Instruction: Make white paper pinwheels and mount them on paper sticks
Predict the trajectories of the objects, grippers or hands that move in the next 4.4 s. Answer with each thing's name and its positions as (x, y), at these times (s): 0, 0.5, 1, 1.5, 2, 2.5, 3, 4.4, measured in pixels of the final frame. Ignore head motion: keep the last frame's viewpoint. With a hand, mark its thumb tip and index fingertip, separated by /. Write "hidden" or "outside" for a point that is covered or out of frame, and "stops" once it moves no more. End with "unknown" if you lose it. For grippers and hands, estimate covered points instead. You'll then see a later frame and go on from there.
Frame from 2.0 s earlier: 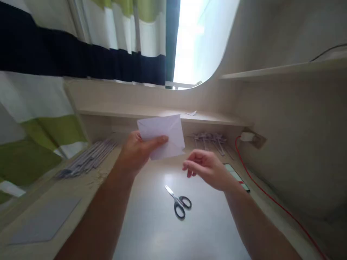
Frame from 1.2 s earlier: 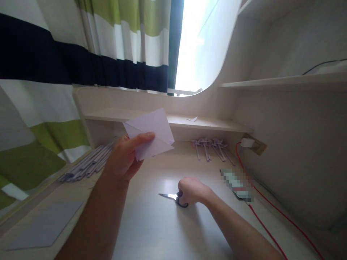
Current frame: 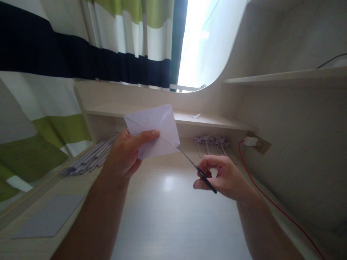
white paper square with diagonal cuts: (156, 130) (156, 130) (156, 130) (155, 130) (160, 136) (169, 147) (172, 159) (177, 147)
black-handled scissors: (199, 170) (199, 170) (199, 170) (198, 169) (207, 150) (186, 180) (181, 200) (181, 200)
left hand: (163, 131)/(160, 124) (163, 132)/(160, 125) (163, 133)/(159, 125) (163, 131)/(159, 124) (168, 138)/(164, 133) (174, 148)/(171, 151) (176, 161)/(176, 162) (183, 148)/(180, 148)
right hand: (189, 188)/(202, 180) (189, 188)/(202, 179) (188, 187)/(202, 180) (188, 185)/(205, 180) (196, 165)/(204, 164) (183, 191)/(191, 184) (179, 181)/(185, 182) (197, 165)/(195, 161)

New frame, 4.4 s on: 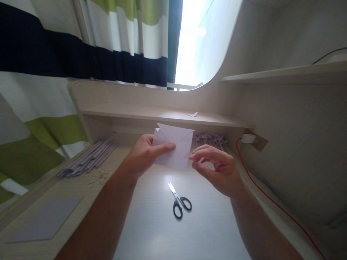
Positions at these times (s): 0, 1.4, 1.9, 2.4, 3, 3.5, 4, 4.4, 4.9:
white paper square with diagonal cuts: (173, 146) (176, 147) (177, 146) (178, 147) (179, 148) (175, 147) (161, 136) (142, 128) (132, 121)
black-handled scissors: (178, 200) (178, 200) (178, 200) (178, 200) (178, 200) (178, 200) (175, 198) (177, 197) (174, 174)
left hand: (179, 147)/(177, 147) (181, 147)/(177, 148) (181, 146)/(179, 147) (182, 147)/(179, 149) (186, 151)/(180, 152) (184, 148)/(178, 148) (166, 134)/(167, 134) (145, 126)/(149, 126) (138, 118)/(139, 118)
right hand: (194, 164)/(191, 160) (193, 167)/(192, 165) (193, 170)/(192, 169) (193, 168)/(195, 166) (194, 166)/(195, 164) (192, 162)/(196, 161) (180, 211)/(185, 207) (183, 210)/(184, 205) (174, 182)/(180, 181)

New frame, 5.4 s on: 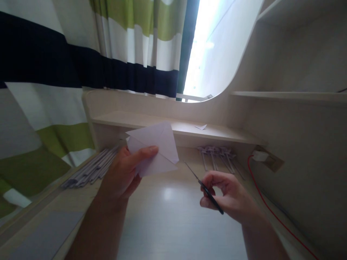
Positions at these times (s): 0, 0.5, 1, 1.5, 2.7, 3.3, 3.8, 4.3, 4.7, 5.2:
white paper square with diagonal cuts: (155, 148) (156, 154) (158, 152) (156, 152) (176, 185) (184, 162) (180, 165) (182, 168) stops
black-handled scissors: (204, 188) (202, 192) (201, 190) (201, 191) (181, 210) stops
left hand: (160, 146)/(159, 143) (164, 153)/(160, 151) (165, 152)/(162, 146) (164, 152)/(161, 146) (178, 186)/(179, 188) (182, 159)/(179, 156) (185, 166)/(184, 165) (187, 168)/(185, 168) stops
right hand: (195, 201)/(203, 193) (194, 209)/(204, 201) (194, 206)/(204, 200) (194, 207)/(204, 202) (197, 166)/(192, 175) (191, 173)/(193, 178) (201, 175)/(200, 164) (200, 193)/(200, 191) stops

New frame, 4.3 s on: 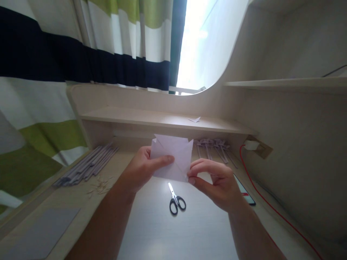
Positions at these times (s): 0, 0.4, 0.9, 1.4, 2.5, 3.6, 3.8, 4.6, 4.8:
white paper square with diagonal cuts: (172, 157) (172, 157) (173, 157) (173, 157) (173, 156) (158, 189) (158, 189) (157, 188) (153, 186)
black-handled scissors: (175, 198) (175, 198) (175, 198) (175, 198) (175, 198) (183, 210) (184, 212) (185, 197) (184, 200)
left hand: (176, 157)/(175, 158) (177, 158)/(176, 158) (177, 159)/(175, 158) (178, 159)/(175, 162) (180, 159)/(177, 156) (164, 190)/(161, 188) (164, 189)/(160, 187) (164, 190)/(160, 186) (160, 187)/(156, 183)
right hand: (189, 180)/(189, 178) (190, 177)/(189, 175) (189, 178)/(188, 176) (190, 176)/(191, 173) (185, 168)/(190, 163) (191, 219)/(194, 221) (191, 221)/(196, 224) (180, 213)/(179, 208) (177, 219)/(178, 212)

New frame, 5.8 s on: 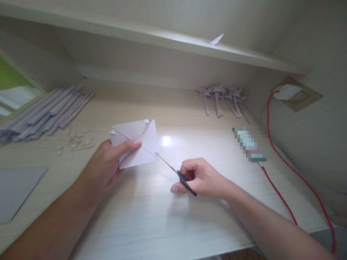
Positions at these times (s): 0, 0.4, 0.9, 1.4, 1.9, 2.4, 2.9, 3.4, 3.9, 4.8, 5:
white paper square with diagonal cuts: (136, 143) (136, 143) (136, 143) (138, 143) (152, 153) (160, 145) (136, 31) hidden hidden (159, 103) hidden
black-handled scissors: (179, 174) (179, 174) (179, 173) (191, 158) (192, 161) (193, 165) stops
left hand: (146, 142)/(145, 139) (147, 143)/(144, 142) (146, 141)/(146, 137) (149, 143)/(144, 137) (162, 155)/(157, 149) (173, 148)/(169, 142) (156, 37)/(149, 55) unknown
right hand: (169, 194)/(188, 187) (169, 192)/(189, 187) (169, 191)/(191, 185) (185, 168)/(199, 162) (189, 154)/(190, 154) (182, 172)/(176, 160) (210, 93)/(209, 92) unknown

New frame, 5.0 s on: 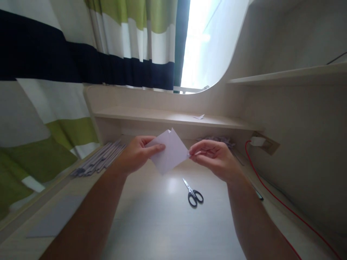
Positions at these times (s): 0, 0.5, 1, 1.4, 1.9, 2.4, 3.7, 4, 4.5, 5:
white paper square with diagonal cuts: (169, 151) (177, 171) (179, 158) (178, 160) (175, 156) (172, 158) (160, 146) (128, 145) (108, 145) (104, 142)
left hand: (168, 146)/(168, 146) (179, 164)/(178, 171) (175, 148)/(172, 157) (174, 146)/(169, 155) (178, 149)/(175, 150) (176, 151)/(175, 152) (161, 141)/(159, 140) (128, 141)/(126, 143) (105, 141)/(107, 142) (99, 138)/(101, 137)
right hand: (190, 157)/(190, 153) (188, 152)/(184, 151) (195, 148)/(194, 145) (193, 149)/(191, 145) (189, 147)/(190, 145) (187, 157)/(181, 157) (185, 143)/(184, 139) (135, 181)/(137, 180) (115, 183)/(117, 177) (99, 183)/(101, 177)

